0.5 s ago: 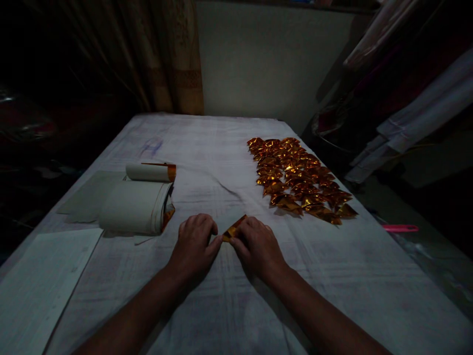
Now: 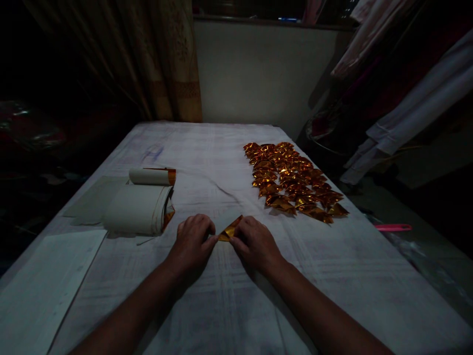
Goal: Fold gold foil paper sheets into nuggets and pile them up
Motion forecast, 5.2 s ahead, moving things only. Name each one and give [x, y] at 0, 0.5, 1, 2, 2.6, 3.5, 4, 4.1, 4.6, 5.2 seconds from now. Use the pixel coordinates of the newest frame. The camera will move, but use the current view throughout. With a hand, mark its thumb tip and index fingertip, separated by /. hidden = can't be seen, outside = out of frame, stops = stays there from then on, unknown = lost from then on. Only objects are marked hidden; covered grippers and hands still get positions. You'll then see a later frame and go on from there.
left hand: [213, 235]/[212, 236] [224, 237]/[225, 239] [225, 236]/[226, 242] [223, 250]/[234, 239] [223, 249]/[234, 239] [222, 250]/[234, 238] [223, 252]/[232, 244] [223, 252]/[232, 244] [224, 251]/[231, 247] [224, 247]/[230, 243]
right hand: [234, 238]/[235, 239] [258, 233]/[242, 222] [256, 233]/[240, 222] [236, 236]/[237, 236] [235, 232]/[239, 236] [234, 232]/[238, 233] [239, 230]/[238, 233] [240, 230]/[238, 232] [234, 230]/[237, 232] [234, 245]/[226, 239]

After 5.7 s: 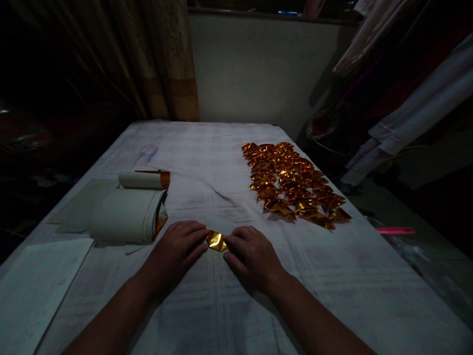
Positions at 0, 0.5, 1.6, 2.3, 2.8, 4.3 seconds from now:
gold foil paper sheet: [217, 241] [219, 241] [220, 233] [214, 233] [223, 232] [222, 235]
left hand: [205, 243]/[210, 233] [213, 242]/[211, 238] [209, 234]/[211, 231] [208, 234]/[209, 234] [214, 239]/[223, 227] [195, 257]/[198, 251]
right hand: [228, 253]/[224, 245] [227, 248]/[224, 240] [234, 230]/[235, 235] [213, 256]/[211, 229] [229, 256]/[230, 228] [230, 256]/[233, 229]

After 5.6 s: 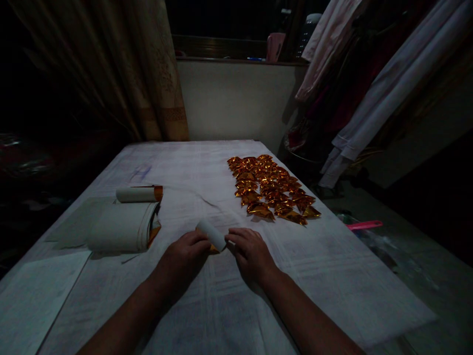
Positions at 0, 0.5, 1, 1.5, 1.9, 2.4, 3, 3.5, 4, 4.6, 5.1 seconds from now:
gold foil paper sheet: [212, 238] [211, 240] [209, 237] [208, 236] [205, 233] [204, 230] [206, 233] stops
left hand: [207, 248]/[216, 247] [207, 252]/[213, 250] [204, 248]/[212, 243] [206, 248]/[214, 245] [201, 245]/[211, 241] [198, 242]/[206, 239] [200, 247]/[209, 244] [205, 248]/[205, 250] stops
right hand: [234, 246]/[223, 238] [221, 249]/[216, 247] [226, 245]/[214, 228] [222, 252]/[211, 233] [216, 245]/[205, 230] [215, 242]/[207, 235] [215, 243]/[211, 242] [213, 246]/[210, 247] [214, 242]/[211, 242] [213, 240]/[212, 243] [212, 238]/[211, 242]

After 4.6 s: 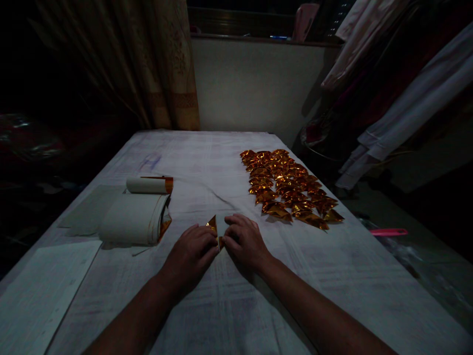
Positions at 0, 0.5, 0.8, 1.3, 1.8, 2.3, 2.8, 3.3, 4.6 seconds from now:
left hand: [218, 247]/[218, 250] [218, 247]/[219, 249] [218, 247]/[223, 246] [218, 248]/[224, 248] [218, 249]/[222, 250] [216, 251]/[220, 255] [216, 256]/[219, 262] [216, 260]/[217, 264] [220, 255]/[224, 254]

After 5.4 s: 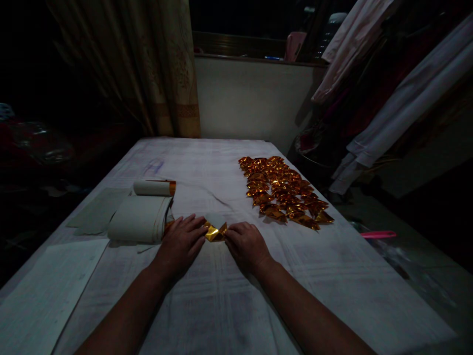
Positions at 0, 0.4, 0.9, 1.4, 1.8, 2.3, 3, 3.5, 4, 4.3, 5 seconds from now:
gold foil paper sheet: [215, 233] [216, 232] [216, 233] [219, 233] [224, 231] [224, 232] [222, 232] [223, 231] [224, 228] [224, 229] [223, 237]
left hand: [202, 238]/[209, 230] [204, 241]/[211, 232] [205, 236]/[209, 230] [207, 242]/[215, 233] [216, 248]/[226, 238] [213, 242]/[218, 236] [207, 241]/[212, 238] [205, 239]/[208, 241] [212, 240]/[213, 242] [216, 241]/[214, 245] [217, 246]/[215, 254]
right hand: [227, 239]/[223, 237] [227, 235]/[223, 235] [224, 241]/[220, 236] [223, 241]/[224, 230] [227, 235]/[224, 225] [227, 236]/[227, 233] [223, 245]/[221, 245] [220, 244]/[220, 243] [220, 241]/[222, 243] [221, 241]/[223, 246] [224, 250]/[227, 251]

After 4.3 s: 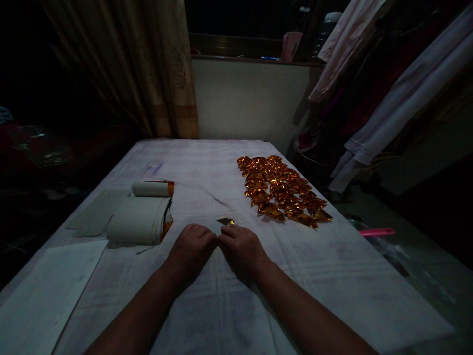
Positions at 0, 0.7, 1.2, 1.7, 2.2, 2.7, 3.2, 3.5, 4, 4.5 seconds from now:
left hand: [215, 241]/[213, 245] [215, 245]/[213, 254] [223, 252]/[222, 253] [224, 248]/[220, 253] [223, 245]/[219, 252] [224, 243]/[218, 249] [224, 242]/[218, 247] [225, 241]/[219, 246] [222, 240]/[218, 245] [220, 239]/[217, 244]
right hand: [220, 241]/[222, 245] [223, 250]/[225, 250] [233, 252]/[230, 252] [233, 252]/[230, 245] [234, 250]/[231, 247] [234, 249]/[229, 249] [233, 250]/[227, 246] [233, 254]/[226, 251] [233, 259]/[225, 252] [234, 259]/[225, 252]

